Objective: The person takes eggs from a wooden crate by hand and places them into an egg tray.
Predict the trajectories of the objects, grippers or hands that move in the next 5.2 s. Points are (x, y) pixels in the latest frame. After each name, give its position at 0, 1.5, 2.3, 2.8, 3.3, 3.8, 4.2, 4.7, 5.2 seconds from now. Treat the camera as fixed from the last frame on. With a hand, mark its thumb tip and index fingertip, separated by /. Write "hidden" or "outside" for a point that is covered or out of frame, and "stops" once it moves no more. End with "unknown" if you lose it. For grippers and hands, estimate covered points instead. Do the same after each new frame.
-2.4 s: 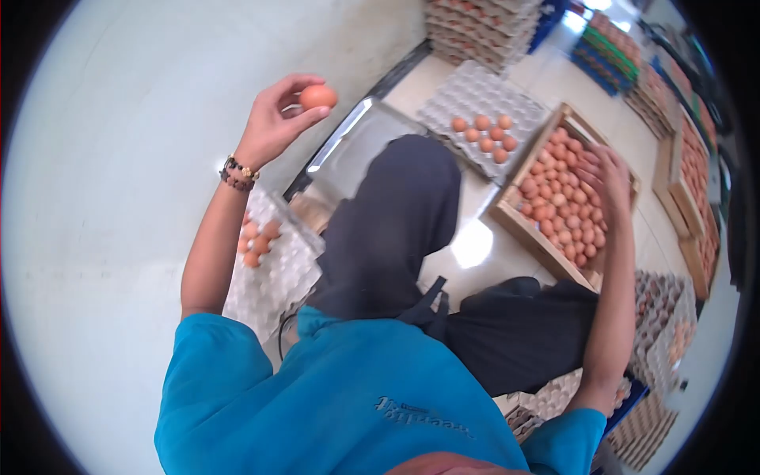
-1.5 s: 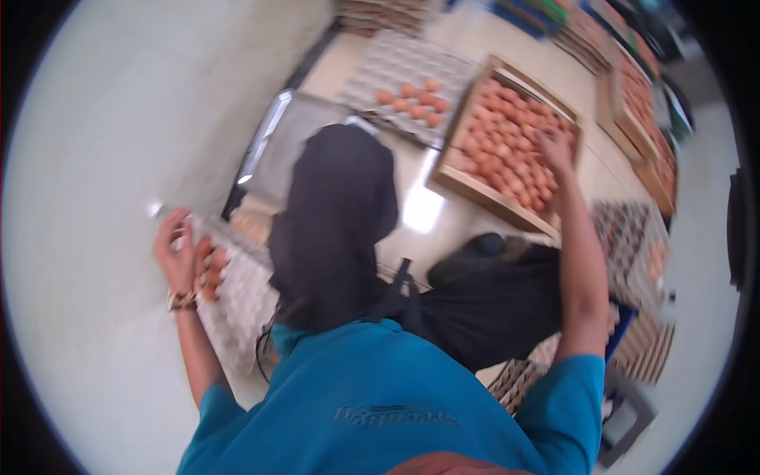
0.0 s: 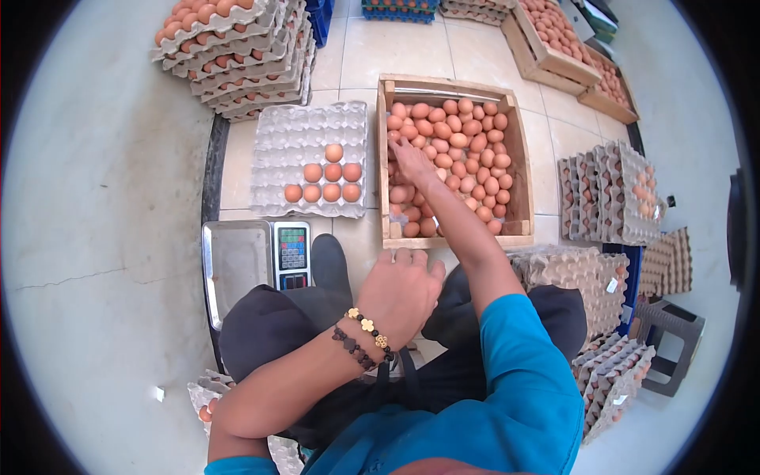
brown egg: hidden hidden (306, 142) (298, 148) hidden hidden hidden hidden (312, 157)
pale egg: hidden (434, 150) (419, 130) (425, 131) (405, 122) (362, 185) (289, 341) (258, 371) (198, 412)
brown egg: hidden (414, 161) (422, 156) (427, 155) (400, 154) (273, 286) (215, 400) (231, 412) (199, 436)
left hand: (427, 300)/(427, 269) (405, 231)/(404, 200) (332, 148)/(323, 138) (315, 153)/(308, 138) (395, 145)/(376, 146) (235, 272)/(283, 243) (188, 397)/(205, 376) (283, 432)/(247, 391) (205, 425)/(189, 417)
right hand: (397, 177)/(388, 141) (423, 153)/(426, 144) (434, 122)/(418, 127) (441, 123)/(421, 125) (420, 117)/(405, 119) (413, 176)/(343, 169) (285, 378)/(240, 356) (241, 400)/(257, 367) (356, 262)/(340, 266)

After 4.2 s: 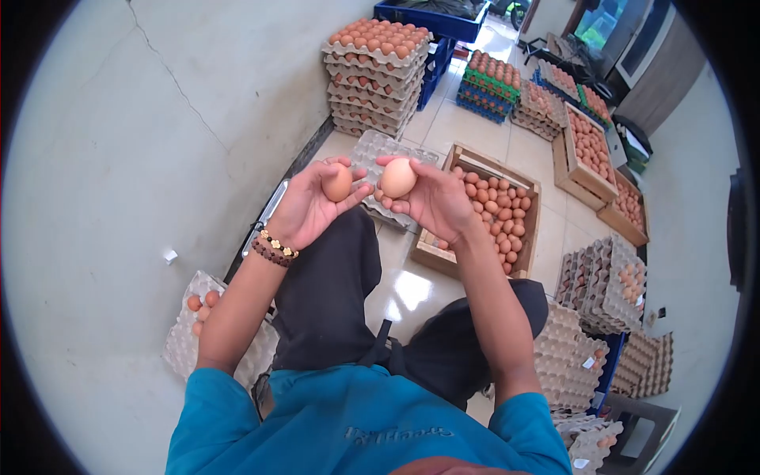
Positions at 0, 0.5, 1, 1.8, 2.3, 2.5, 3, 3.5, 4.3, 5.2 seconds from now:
pale egg: (398, 178) (354, 201) (204, 279) (200, 286) stops
brown egg: (337, 182) (324, 207) (191, 293) (187, 308) (185, 315) stops
left hand: (333, 163)/(351, 163) (365, 218)/(358, 189) (211, 283)/(199, 272) (169, 285)/(173, 284) (187, 314)/(182, 308) (173, 315)/(173, 311) (207, 290)/(198, 275) (207, 289)/(200, 275) (211, 285)/(198, 275) (229, 270)/(207, 266)
right hand: (415, 158)/(378, 163) (355, 187)/(362, 192) (434, 175)/(419, 185) (481, 166)/(463, 167) (487, 172)/(469, 173) (501, 173)/(484, 174) (534, 183)/(514, 179) (498, 228)/(503, 233) (479, 200)/(489, 176) (480, 197)/(488, 188)

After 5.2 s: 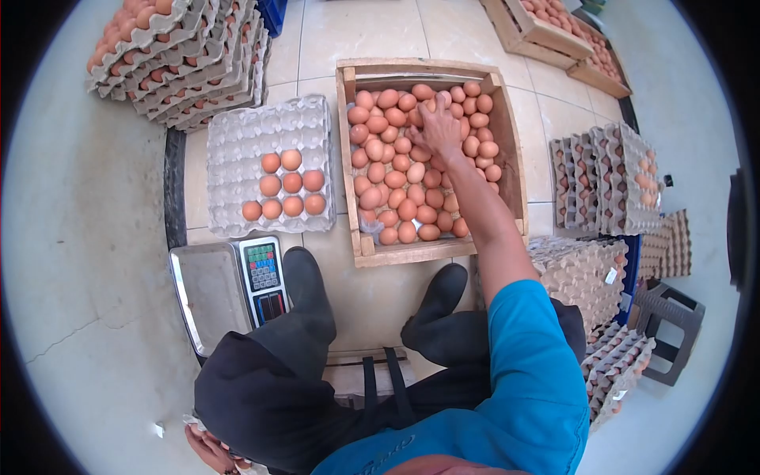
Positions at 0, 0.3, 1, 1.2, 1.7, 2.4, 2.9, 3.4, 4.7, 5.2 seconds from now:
brown egg: hidden hidden (445, 82) (457, 84) (357, 234) (322, 218) (337, 224) hidden (501, 225) (429, 181)
light brown egg: hidden hidden hidden (458, 122) (423, 310) (410, 222) (404, 212) (383, 226) (289, 138) (289, 138)
brown egg: hidden hidden (466, 117) (490, 145) (450, 330) (441, 251) (430, 248) (409, 243) (309, 123) (311, 136)
left hand: (201, 430)/(185, 425) (199, 432)/(185, 426) (177, 442)/(154, 438) (154, 421)/(127, 403) (447, 403)/(452, 296) (319, 200)/(373, 228) (341, 268)/(404, 225) (377, 233)/(403, 214) (519, 334)/(468, 266) (367, 242)/(330, 170)
right hand: (415, 127)/(421, 107) (413, 128)/(423, 107) (455, 71)/(441, 82) (484, 75)/(441, 119) (486, 317)/(409, 325) (448, 214)/(398, 205) (438, 208)/(388, 202) (388, 208)/(369, 216) (296, 129)/(296, 113) (385, 53)/(369, 47)

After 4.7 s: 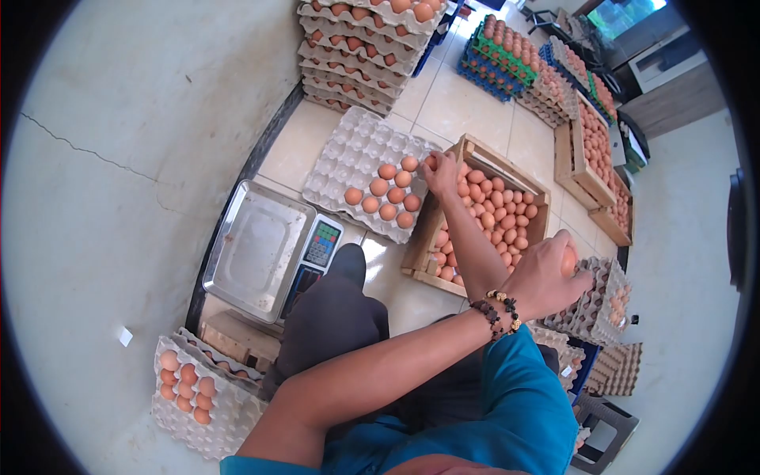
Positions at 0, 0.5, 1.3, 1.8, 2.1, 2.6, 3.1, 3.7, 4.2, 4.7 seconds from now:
brown egg: (568, 258) (557, 229) (423, 181) (419, 187) stops
brown egg: hidden hidden hidden hidden hidden hidden hidden (490, 201) (529, 236) (554, 195)
brown egg: hidden hidden hidden hidden hidden hidden hidden (503, 212) (550, 242) (538, 236)
left hand: (588, 273)/(570, 256) (579, 227)/(557, 208) (545, 286)/(552, 246) (529, 295)/(537, 267) (525, 297)/(525, 274) (522, 288)/(523, 271) (522, 288)/(523, 270) (494, 271)/(500, 258) (524, 246)/(536, 223) (560, 184)/(559, 179)
right hand: (426, 162)/(433, 152) (531, 163)/(523, 153) (422, 180)/(429, 172) (457, 183)/(459, 180) (465, 202)/(479, 188) (448, 187)/(455, 164) (451, 187)/(456, 168) (502, 206)/(507, 192) (543, 261)/(554, 226) (551, 248)/(549, 219)

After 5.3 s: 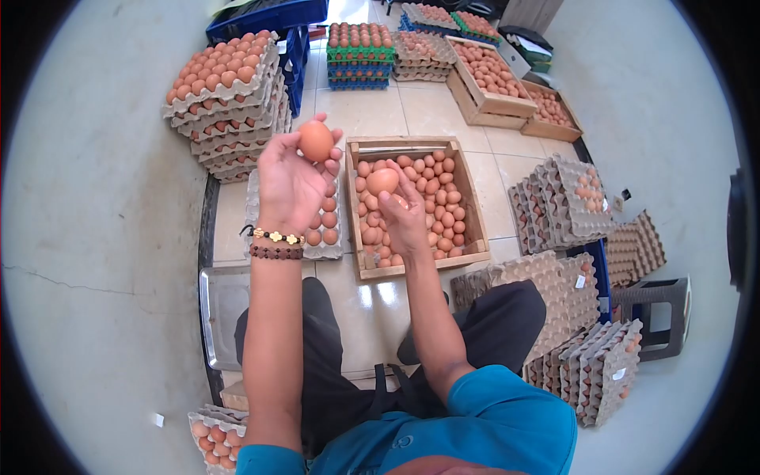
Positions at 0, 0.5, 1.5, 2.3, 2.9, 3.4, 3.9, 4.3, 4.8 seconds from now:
brown egg: (315, 140) (235, 145) (266, 126) (308, 168) (333, 194) (328, 171) (177, 202) (165, 415) outside
brown egg: (382, 182) (326, 183) hidden hidden hidden hidden (295, 192) stops
brown egg: (398, 203) (374, 185) (312, 142) (285, 205) hidden hidden (282, 215) stops
left hand: (296, 132)/(324, 118) (217, 143)/(239, 124) (247, 117)/(265, 116) (363, 197)/(360, 191) (309, 215)/(324, 189) (329, 192)/(329, 161) (168, 221)/(175, 189) (170, 419)/(157, 402) (229, 474)/(214, 474)
right hand: (380, 192)/(388, 163) (321, 184)/(321, 176) (286, 117)/(277, 102) (274, 205)/(279, 195) (374, 166)/(321, 170) (413, 158)/(392, 158) (383, 254)/(387, 237) (383, 239)/(385, 241) (365, 226)/(371, 233)

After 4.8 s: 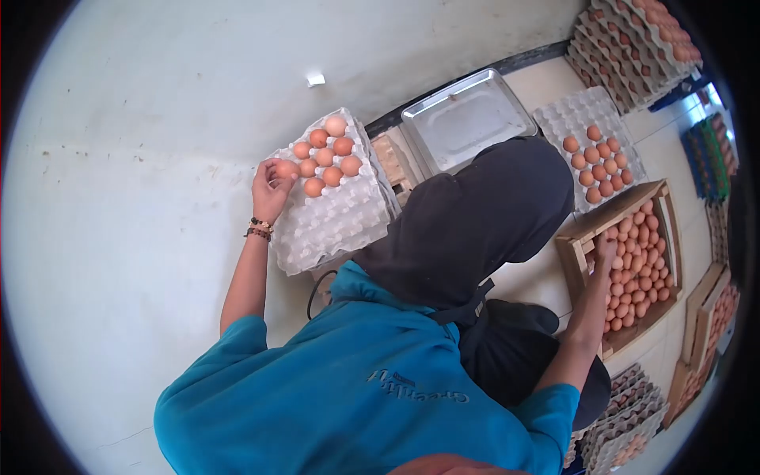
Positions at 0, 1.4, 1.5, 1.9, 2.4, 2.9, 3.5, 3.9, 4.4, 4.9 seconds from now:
light brown egg: hidden (482, 188) (430, 170) (277, 168) (283, 177) (290, 177) (298, 177) (298, 177) (298, 177) hidden
brown egg: hidden (539, 214) (571, 202) (606, 154) (601, 164) (605, 193) (583, 138) stops
left hand: (294, 176)/(281, 161) (475, 221)/(475, 151) (430, 198)/(415, 136) (286, 170)/(268, 155) (292, 184)/(281, 168) (303, 167)/(290, 151) (376, 175)/(371, 152) (404, 162)/(401, 139) (411, 175)/(411, 152) (479, 96)/(477, 66)
right hand: (604, 227)/(597, 235) (558, 179)/(540, 174) (627, 168)/(586, 174) (653, 177)/(632, 145) (610, 161)/(601, 155) (610, 192)/(614, 195) (591, 143)/(594, 137) (641, 243)/(640, 244) (594, 278)/(601, 275) (617, 275)/(614, 276)

